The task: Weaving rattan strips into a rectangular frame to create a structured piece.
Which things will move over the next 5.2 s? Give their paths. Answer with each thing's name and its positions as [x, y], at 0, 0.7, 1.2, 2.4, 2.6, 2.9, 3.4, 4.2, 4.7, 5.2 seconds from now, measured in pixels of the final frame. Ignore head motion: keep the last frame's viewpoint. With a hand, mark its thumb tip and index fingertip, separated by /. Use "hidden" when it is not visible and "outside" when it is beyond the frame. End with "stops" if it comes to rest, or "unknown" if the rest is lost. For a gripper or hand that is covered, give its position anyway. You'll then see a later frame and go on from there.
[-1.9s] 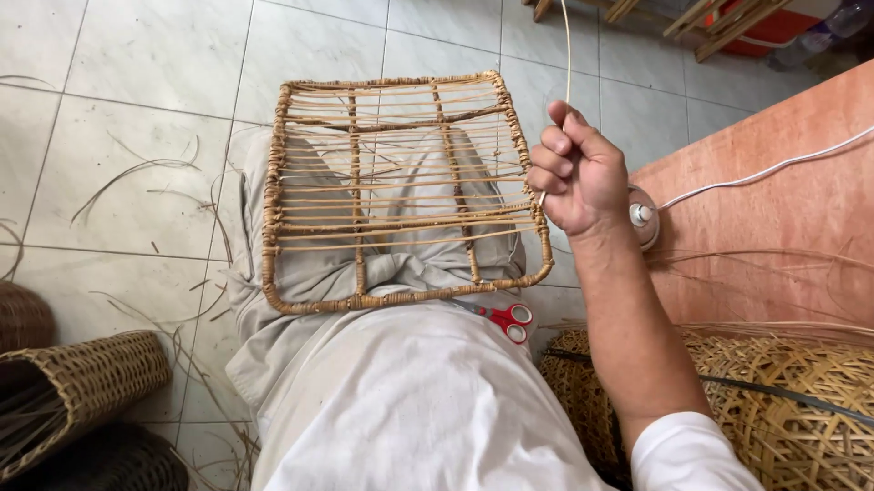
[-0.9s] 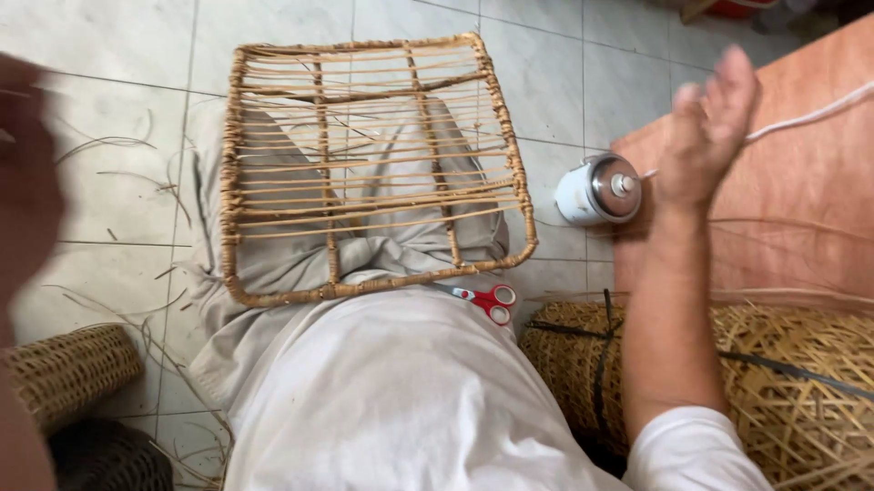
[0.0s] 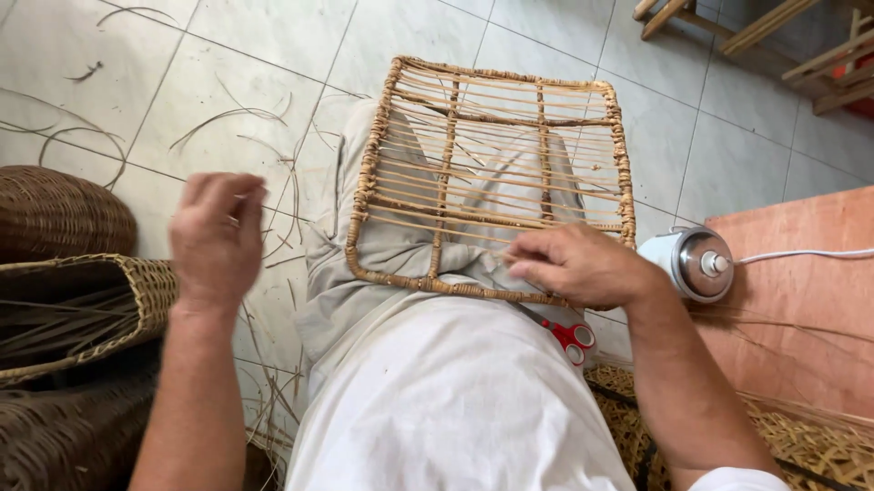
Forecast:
long thin rattan strip: [396, 229] [382, 223] [341, 211] [364, 207] [370, 210] [366, 214] [371, 219] [357, 219] [359, 221] [376, 217]
left hand: [256, 191]/[261, 182] [360, 246]/[349, 229] [358, 251]/[350, 219] [345, 230]/[328, 202] [341, 228]/[341, 215] [347, 217]/[346, 212] [347, 220]/[351, 209] [351, 217]/[352, 211] [352, 222]/[353, 217] [359, 226]/[356, 219]
right hand: [517, 265]/[510, 265] [410, 227]/[411, 213] [364, 218]/[371, 204] [399, 202]/[412, 202] [402, 207]/[416, 214] [390, 219]/[396, 228] [400, 240]/[393, 251] [379, 231]/[386, 230] [381, 233]/[392, 230] [403, 230]/[416, 228]

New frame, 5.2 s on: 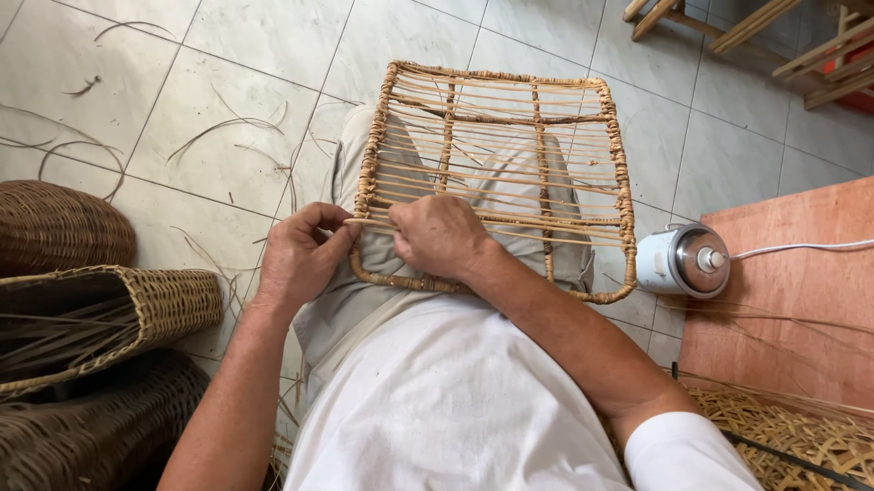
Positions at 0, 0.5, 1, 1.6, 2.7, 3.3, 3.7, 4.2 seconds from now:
long thin rattan strip: [371, 222] [389, 223] [395, 215] [381, 248] [382, 230] [338, 247] [377, 249] [408, 233]
left hand: [354, 232]/[351, 225] [366, 242]/[327, 193] [389, 234]/[350, 181] [368, 225]/[368, 194] [291, 217]/[287, 206] [313, 215]/[305, 214] [340, 220]/[328, 215] [333, 215]/[343, 199]
right hand: [398, 235]/[411, 233] [408, 227]/[424, 228] [391, 223]/[402, 218] [428, 265]/[416, 274] [476, 272]/[456, 268] [389, 244]/[394, 234] [408, 215]/[418, 217] [351, 190]/[350, 192]

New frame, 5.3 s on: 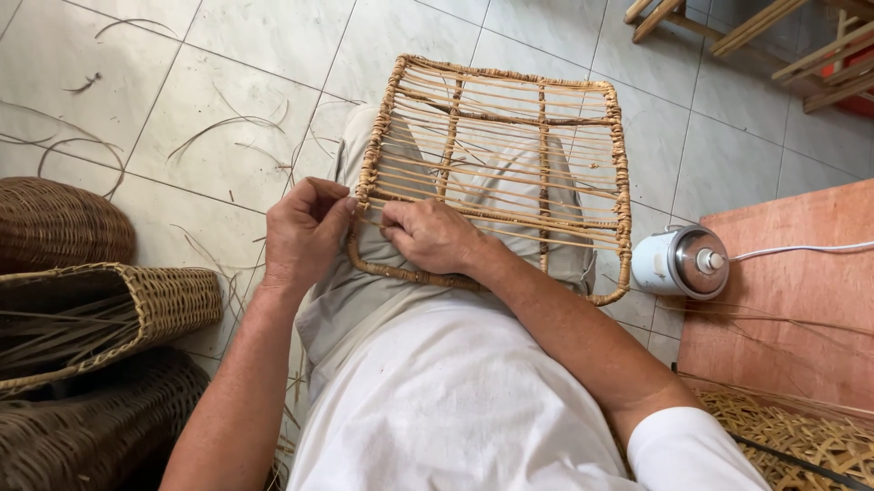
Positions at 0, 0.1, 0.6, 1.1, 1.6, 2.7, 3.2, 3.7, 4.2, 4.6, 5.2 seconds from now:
long thin rattan strip: [371, 221] [372, 213] [367, 206] [382, 208] [357, 200] [368, 210] [370, 213] [371, 216] [367, 220] [369, 219] [419, 239]
left hand: [351, 203]/[346, 196] [361, 207]/[355, 199] [369, 224]/[359, 203] [366, 217]/[356, 205] [364, 214]/[351, 196] [355, 204]/[356, 201] [371, 227]/[367, 219] [368, 237]/[362, 216] [394, 237]/[357, 215] [387, 229]/[359, 214] [381, 221]/[365, 217]
right hand: [389, 233]/[385, 238] [383, 229]/[383, 235] [378, 210]/[380, 210] [383, 194]/[372, 196] [364, 209]/[363, 198] [379, 216]/[368, 209] [373, 206]/[364, 210] [376, 210]/[367, 215] [375, 213]/[371, 217] [374, 214]/[374, 217] [398, 216]/[377, 213]

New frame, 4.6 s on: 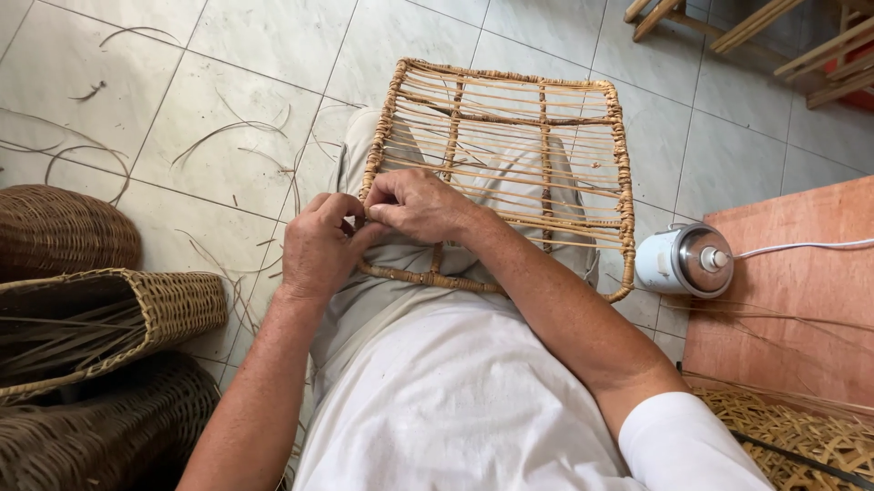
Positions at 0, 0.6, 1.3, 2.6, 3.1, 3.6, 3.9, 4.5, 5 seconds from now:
long thin rattan strip: [367, 221] [418, 240] [405, 248] [399, 254] [389, 265] [395, 260] [401, 242] [397, 233] [385, 237]
left hand: [386, 230]/[358, 216] [380, 223]/[363, 218] [367, 237]/[360, 227] [358, 229]/[354, 223] [363, 233]/[354, 240] [361, 229]/[358, 231] [367, 219]/[359, 219] [351, 203]/[350, 208] [355, 207]/[354, 202]
right hand: [373, 215]/[373, 218] [396, 217]/[376, 214] [371, 229]/[382, 227] [360, 194]/[365, 185] [367, 215]/[368, 213] [365, 202]/[365, 198] [367, 188]/[375, 175] [375, 205]/[374, 158] [366, 198]/[365, 198]

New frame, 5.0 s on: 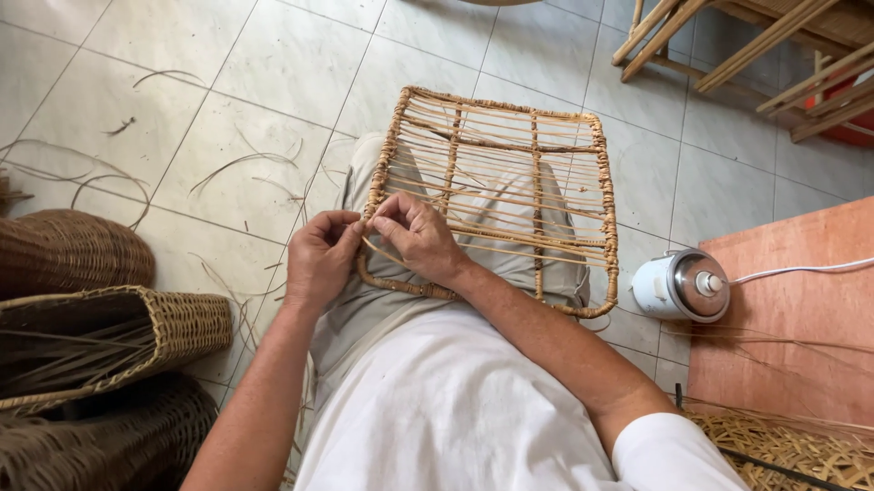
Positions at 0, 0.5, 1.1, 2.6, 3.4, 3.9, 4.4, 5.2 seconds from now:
long thin rattan strip: [388, 255] [397, 271] [401, 267] [384, 253] [384, 242] [385, 251] [379, 253] [410, 272]
left hand: [361, 228]/[359, 223] [370, 242]/[366, 240] [364, 240]/[359, 240] [379, 246]/[374, 247] [377, 248]/[372, 242] [368, 245]/[364, 242] [361, 244]/[350, 246] [372, 278]/[364, 275]
right hand: [371, 219]/[369, 219] [376, 224]/[378, 205] [372, 246]/[355, 235] [367, 251]/[365, 236] [372, 254]/[364, 238] [370, 273]/[365, 242] [358, 267]/[358, 248] [389, 248]/[378, 237]

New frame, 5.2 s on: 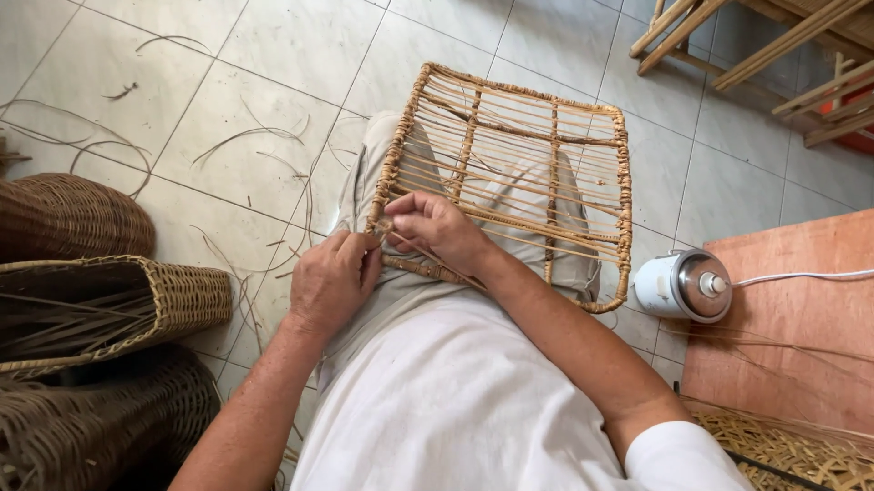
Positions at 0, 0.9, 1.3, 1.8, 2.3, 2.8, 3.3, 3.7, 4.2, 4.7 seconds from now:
long thin rattan strip: [417, 248] [396, 260] [391, 257] [397, 253] [428, 258] [409, 251] [405, 263] [412, 267] [411, 255] [411, 259]
left hand: [377, 251]/[369, 248] [388, 250]/[386, 241] [384, 247]/[393, 238] [392, 244]/[390, 240] [389, 238]/[392, 223] [395, 254]/[407, 247] [404, 260]/[390, 263] [403, 262]/[395, 264] [408, 258]/[394, 263] [411, 262]/[398, 264]
right hand: [397, 221]/[386, 210] [384, 246]/[387, 233] [397, 261]/[399, 242] [406, 248]/[398, 243] [429, 238]/[418, 234] [409, 257]/[418, 271] [408, 263]/[414, 274] [423, 279]/[432, 286] [417, 264]/[426, 256] [413, 272]/[430, 268]

